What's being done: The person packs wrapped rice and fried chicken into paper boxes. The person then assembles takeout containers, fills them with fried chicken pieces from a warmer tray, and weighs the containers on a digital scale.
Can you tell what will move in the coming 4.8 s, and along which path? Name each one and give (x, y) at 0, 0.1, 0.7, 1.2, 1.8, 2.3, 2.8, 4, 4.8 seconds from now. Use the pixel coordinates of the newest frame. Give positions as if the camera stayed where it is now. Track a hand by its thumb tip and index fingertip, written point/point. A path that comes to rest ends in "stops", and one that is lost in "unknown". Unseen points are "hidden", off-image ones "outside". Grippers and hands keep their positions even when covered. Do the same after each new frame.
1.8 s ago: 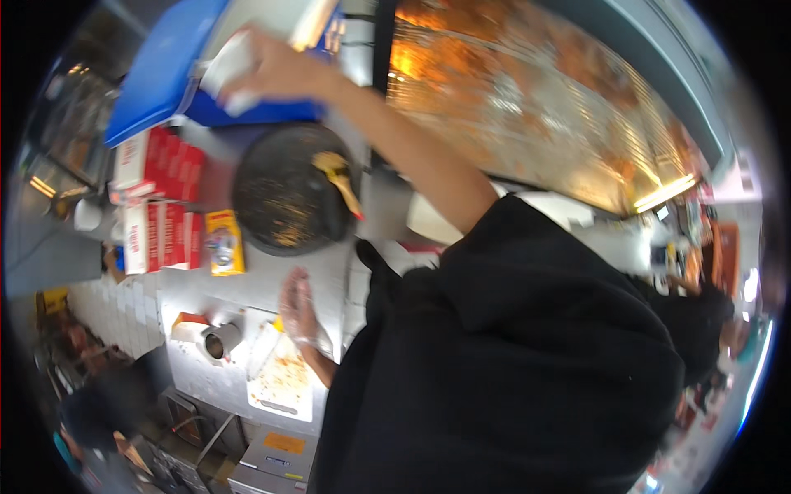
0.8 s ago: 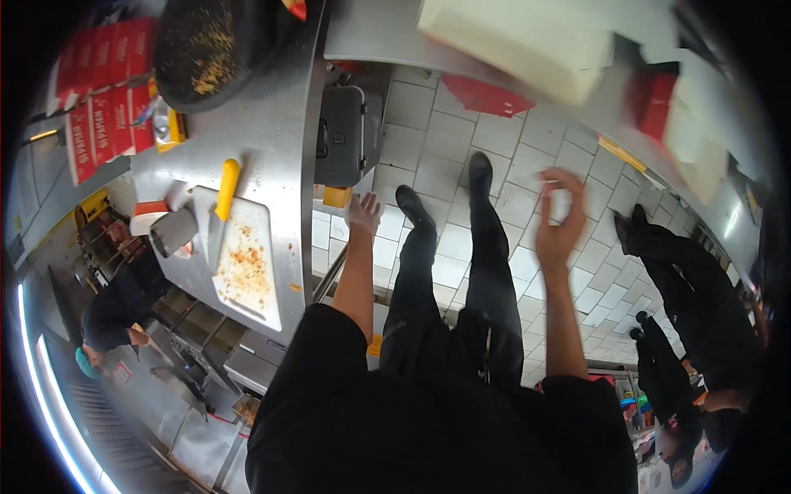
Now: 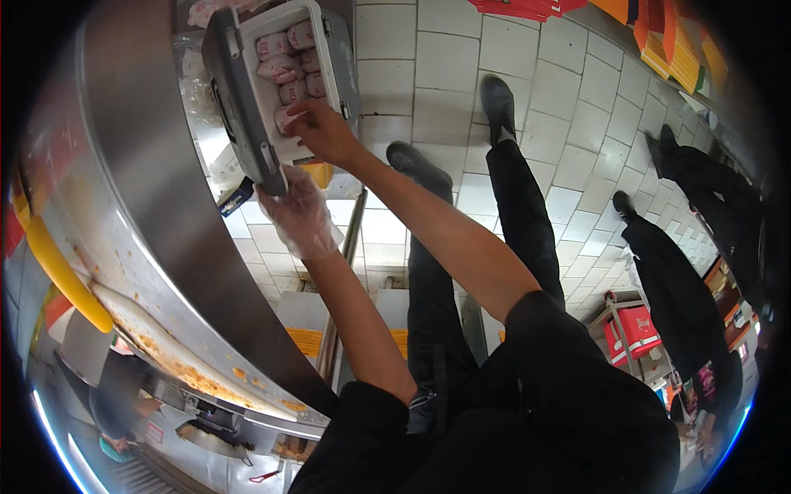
rice portion in pink-printed wrapper: (288, 120) (293, 116) (310, 108) hidden hidden hidden hidden hidden (35, 271)
grey cooler lid: (241, 105) (249, 97) (267, 54) hidden hidden hidden hidden hidden hidden
left hand: (257, 185)/(271, 169) (258, 183)/(272, 169) (288, 171)/(298, 153) (413, 194)/(409, 179) unknown
right hand: (297, 127)/(290, 119) (296, 120)/(296, 100) (305, 124)/(305, 103) unknown

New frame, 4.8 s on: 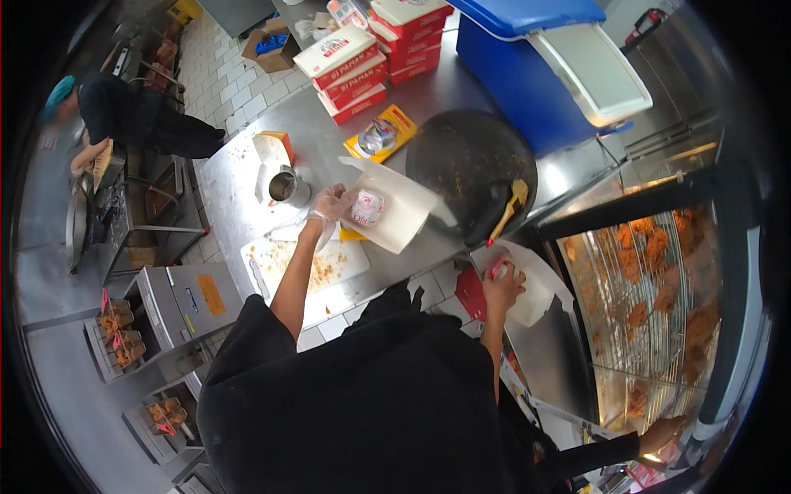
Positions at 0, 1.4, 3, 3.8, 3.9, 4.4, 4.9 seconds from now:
plain white wrapped rice portion: hidden (510, 273) (536, 387) hidden hidden hidden hidden
red and white paper box with logo lid: (405, 10) (388, 66) (561, 384) (552, 390) (556, 400) (568, 428) (569, 429)
left hand: (353, 190)/(352, 192) (339, 103)/(314, 40) (569, 369)/(575, 365) (536, 381)/(549, 372) (515, 362)/(526, 352) (387, 213)/(386, 207) (360, 177)/(347, 167)
right hand: (490, 273)/(507, 262) (503, 269)/(514, 265) (542, 386)/(544, 391) (530, 373)/(538, 377) (538, 384)/(541, 391) (565, 404)/(568, 416) (536, 312)/(550, 318)

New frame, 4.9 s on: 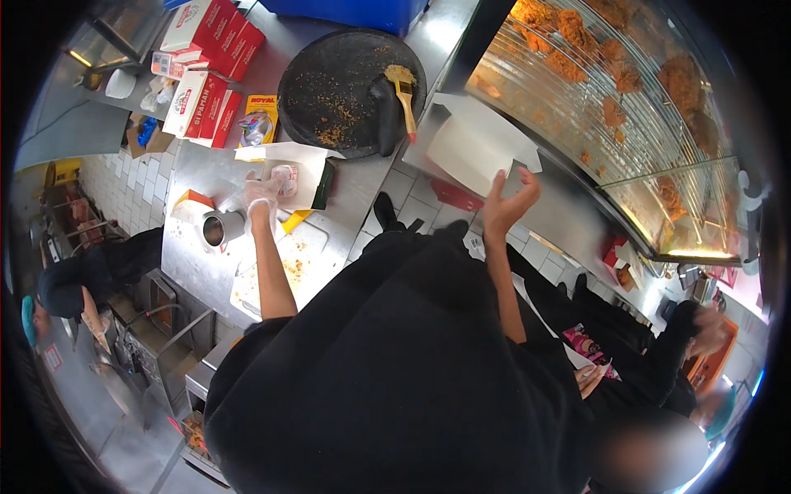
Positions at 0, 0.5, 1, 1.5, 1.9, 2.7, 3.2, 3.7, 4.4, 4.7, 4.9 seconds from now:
rice portion in pink-printed wrapper: (284, 182) (272, 185) (269, 199) (366, 185) (494, 176) (515, 178) stops
long white paper box with green side: (297, 177) (280, 180) (281, 199) (386, 197) (515, 186) (534, 185) stops
red and white paper box: (476, 148) (459, 157) (437, 134) (353, 76) stops
sliding glass warmer door: (562, 80) (562, 80) (562, 80) (562, 80) (562, 80) (622, 110) (648, 133) (649, 140) (599, 102) (581, 88) (581, 88)
left hand: (268, 174)/(254, 175) (254, 185)/(255, 184) (247, 193)/(248, 195) (346, 166)/(341, 165) (480, 166)/(467, 161) (517, 34)/(506, 7) (513, 14)/outside (541, 193)/(542, 184) (448, 176)/(443, 169) (383, 163)/(383, 157) (353, 170)/(354, 165)
right hand: (502, 172)/(521, 169) (509, 186)/(512, 187) (476, 165)/(483, 151) (466, 133)/(468, 123) (593, 203)/(593, 199) (559, 123)/(601, 101) (592, 143)/(637, 141) (596, 150)/(637, 142) (538, 113)/(584, 94) (393, 127)/(417, 114) (365, 139)/(399, 112)

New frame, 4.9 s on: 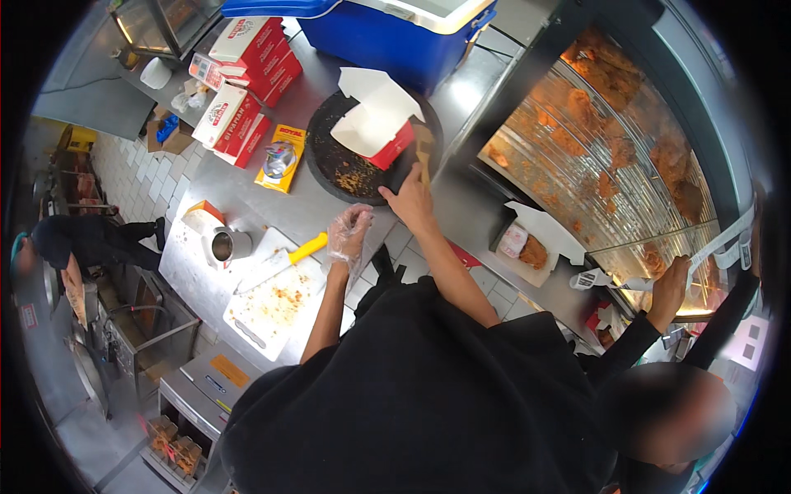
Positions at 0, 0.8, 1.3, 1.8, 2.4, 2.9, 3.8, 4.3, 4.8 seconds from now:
black stone pestle: (399, 175) (445, 239) (488, 276) (538, 261) (546, 279) (531, 271) (521, 284) (363, 187) (368, 190)
left hand: (367, 215)/(369, 210) (333, 197)/(340, 201) (388, 211)/(392, 211) (429, 233)/(431, 230) (487, 261)/(492, 253) (493, 254)/(489, 249) (458, 250)/(459, 244) (318, 222)/(320, 220) (429, 252)/(425, 246)
right hand: (383, 187)/(417, 168) (463, 277)/(449, 236) (485, 282)/(481, 284) (538, 275)/(556, 269) (541, 275)/(553, 271) (528, 271)/(542, 263) (519, 284)/(522, 270) (369, 212)/(365, 183) (475, 262)/(478, 255)

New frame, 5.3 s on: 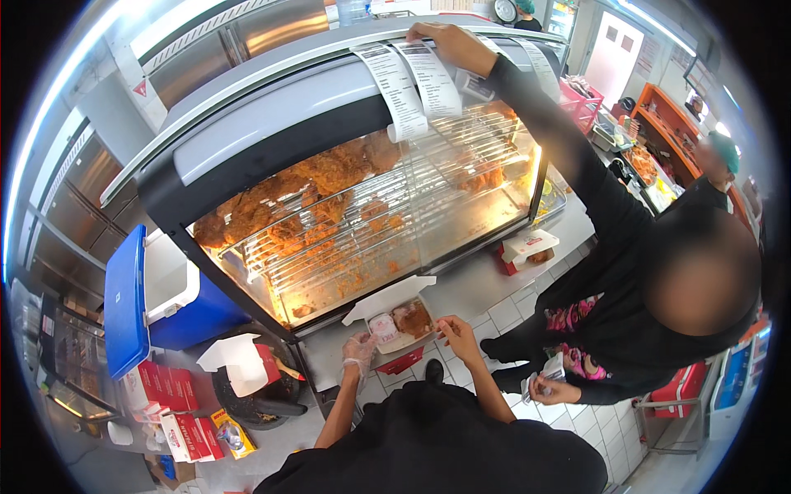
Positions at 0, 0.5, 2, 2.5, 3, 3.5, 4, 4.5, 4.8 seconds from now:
rice portion in pink-printed wrapper: (384, 329) (384, 329) (384, 329) (384, 329) (384, 329) (461, 298) (491, 273) (514, 258) (522, 255)
long white paper box with green side: (400, 324) (400, 324) (400, 324) (399, 325) (420, 314) (478, 293) (506, 266) (530, 253) (533, 251)
red and white paper box with logo lid: (528, 251) (528, 251) (528, 251) (528, 251) (528, 251) (530, 253) (550, 240) (567, 223) (572, 221)
printed paper receipt: (395, 89) (395, 89) (442, 74) (465, 109) (549, 215) hidden hidden hidden hidden
left hand: (376, 336)/(371, 336) (371, 339)/(368, 342) (374, 335)/(372, 337) (376, 337)/(373, 338) (393, 329)/(386, 331) (447, 306)/(433, 308) (484, 282)/(470, 286) (506, 262)/(492, 266) (488, 273)/(484, 278)
right hand: (444, 322)/(439, 322) (452, 255)/(447, 252) (466, 98)/(482, 92) (468, 131)/(476, 125) (557, 223)/(556, 226) (530, 260)/(533, 254) (539, 252)/(546, 243) (566, 235)/(575, 227) (579, 235)/(583, 232)

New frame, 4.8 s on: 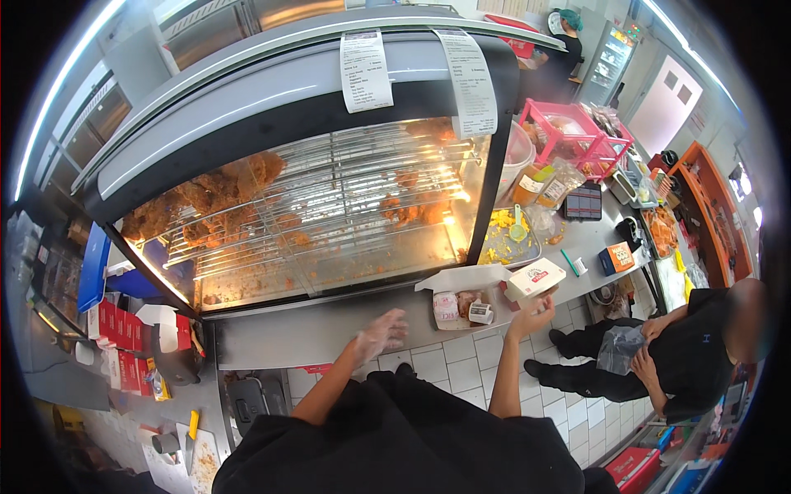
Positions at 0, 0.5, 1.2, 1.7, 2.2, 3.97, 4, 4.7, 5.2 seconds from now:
clear plastic glove: hidden hidden (351, 332) (279, 378) (187, 416) (166, 383) (166, 383) (166, 383) hidden
left hand: (398, 316)/(404, 316) (293, 331)/(289, 327) (373, 365)/(364, 347) (271, 394)/(266, 394) (191, 427)/(188, 428) outside outside outside (127, 480)/(124, 484)
right hand: (538, 302)/(546, 298) (341, 363)/(331, 334) (355, 325)/(358, 313) (298, 377)/(298, 357) (400, 391)/(404, 382) outside outside outside (185, 468)/(187, 466)

